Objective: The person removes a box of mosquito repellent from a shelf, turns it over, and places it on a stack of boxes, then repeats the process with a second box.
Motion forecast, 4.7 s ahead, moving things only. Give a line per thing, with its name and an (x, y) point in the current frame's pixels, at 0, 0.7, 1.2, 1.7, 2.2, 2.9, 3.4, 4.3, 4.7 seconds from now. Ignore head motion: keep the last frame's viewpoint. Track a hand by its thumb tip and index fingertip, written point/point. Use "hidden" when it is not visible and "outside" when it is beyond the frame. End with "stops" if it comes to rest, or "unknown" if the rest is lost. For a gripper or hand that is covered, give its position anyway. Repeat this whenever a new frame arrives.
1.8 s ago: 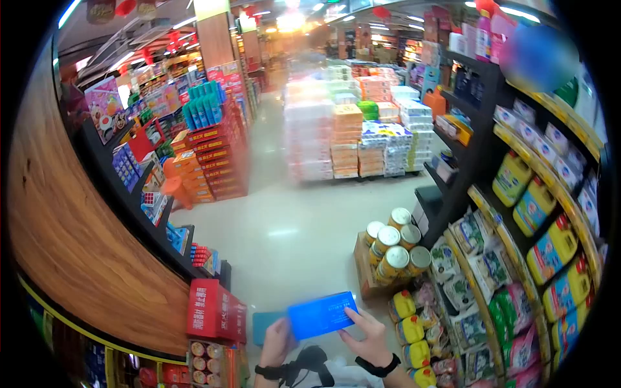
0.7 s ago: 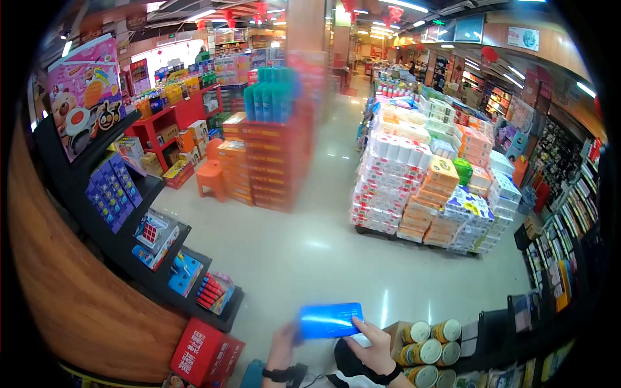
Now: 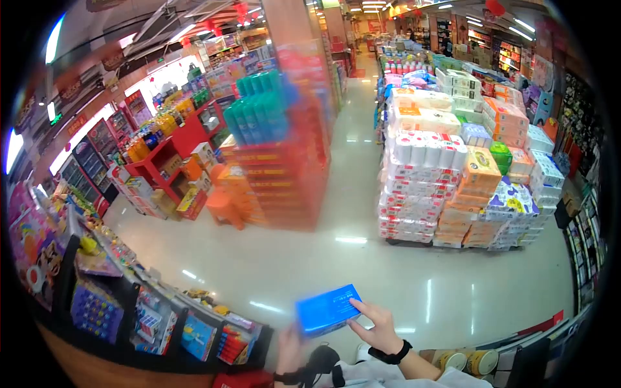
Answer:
blue mosquito repellent box: (329, 310) (272, 165) (275, 143) (311, 112) (332, 95) (303, 80) (313, 79) (327, 64) (307, 66)
left hand: (295, 324)/(305, 324) (282, 213)/(289, 217) (273, 190)/(279, 194) (298, 153)/(300, 159) (320, 130)/(323, 136) (305, 111)/(307, 116) (311, 110)/(313, 113) (326, 91)/(328, 93) (316, 84)/(317, 86)
right hand: (349, 321)/(353, 302) (313, 204)/(316, 186) (299, 181)/(303, 167) (320, 137)/(322, 126) (343, 123)/(346, 117) (322, 103)/(324, 97) (327, 99)/(329, 94) (342, 81)/(343, 79) (326, 75)/(327, 71)

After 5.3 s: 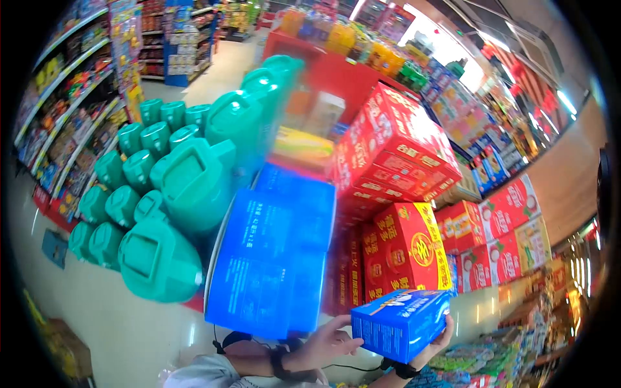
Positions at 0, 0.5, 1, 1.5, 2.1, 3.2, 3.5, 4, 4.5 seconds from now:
blue mosquito repellent box: (401, 324) (381, 292) (325, 287) (317, 282) (322, 280) (324, 266) (324, 266) hidden hidden
left hand: (359, 342)/(360, 320) (345, 341)/(329, 329) (307, 333)/(310, 335) (301, 328)/(300, 335) (300, 333)/(299, 337) outside (93, 380)/(99, 381) unknown
right hand: (422, 327)/(449, 316) (399, 276)/(413, 244) (360, 265)/(365, 226) (350, 262)/(357, 215) (365, 285)/(388, 240) outside (76, 344)/(76, 343) unknown

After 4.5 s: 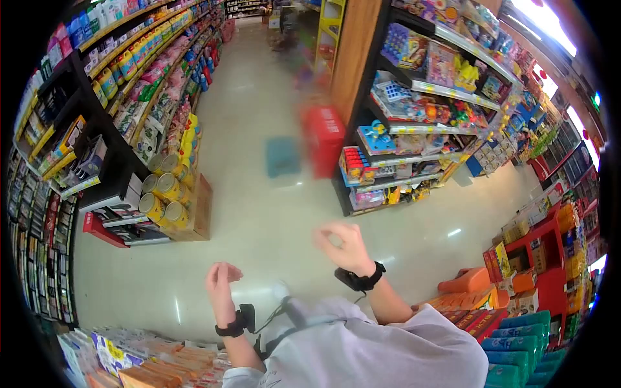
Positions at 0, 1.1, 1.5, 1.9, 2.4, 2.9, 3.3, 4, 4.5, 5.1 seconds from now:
left hand: (223, 263)/(233, 270) (215, 107)/(219, 107) (210, 93)/(214, 94) (216, 64)/(219, 65) (226, 52)/(230, 51) (248, 38)/(250, 40) (263, 28)/(266, 29) (288, 11)/(290, 11) outside outside/(325, 2)
right hand: (316, 237)/(315, 232) (268, 91)/(266, 89) (260, 70)/(259, 67) (254, 45)/(252, 44) (258, 40)/(258, 38) (273, 28)/(274, 26) (283, 20)/(284, 19) (303, 8)/(304, 7) outside outside

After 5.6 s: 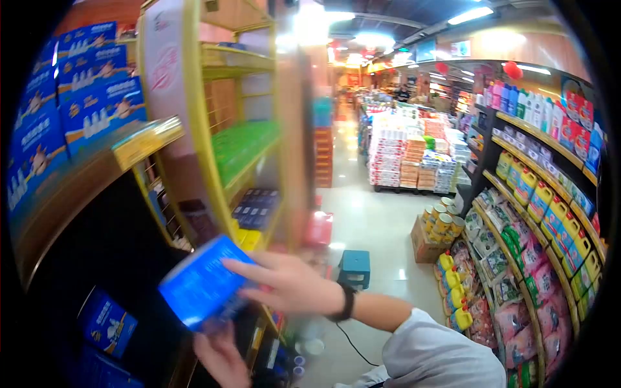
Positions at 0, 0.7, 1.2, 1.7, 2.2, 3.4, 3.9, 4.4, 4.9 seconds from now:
blue mosquito repellent box: (209, 283) (422, 276) (428, 250) (421, 206) (409, 190) (392, 143) (384, 139) (383, 132) (369, 124)
left hand: (197, 331)/(199, 313) (409, 283)/(408, 283) (412, 253)/(414, 259) (405, 203)/(410, 210) (396, 194)/(399, 199) (384, 141)/(387, 145) (378, 136)/(381, 140) (379, 130)/(380, 133) (364, 124)/(365, 126)
right hand: (247, 293)/(230, 259) (444, 277)/(446, 265) (448, 248)/(448, 239) (432, 203)/(432, 197) (422, 181)/(421, 176) (398, 140)/(398, 136) (391, 136)/(391, 133) (391, 129)/(391, 127) (374, 121)/(374, 118)

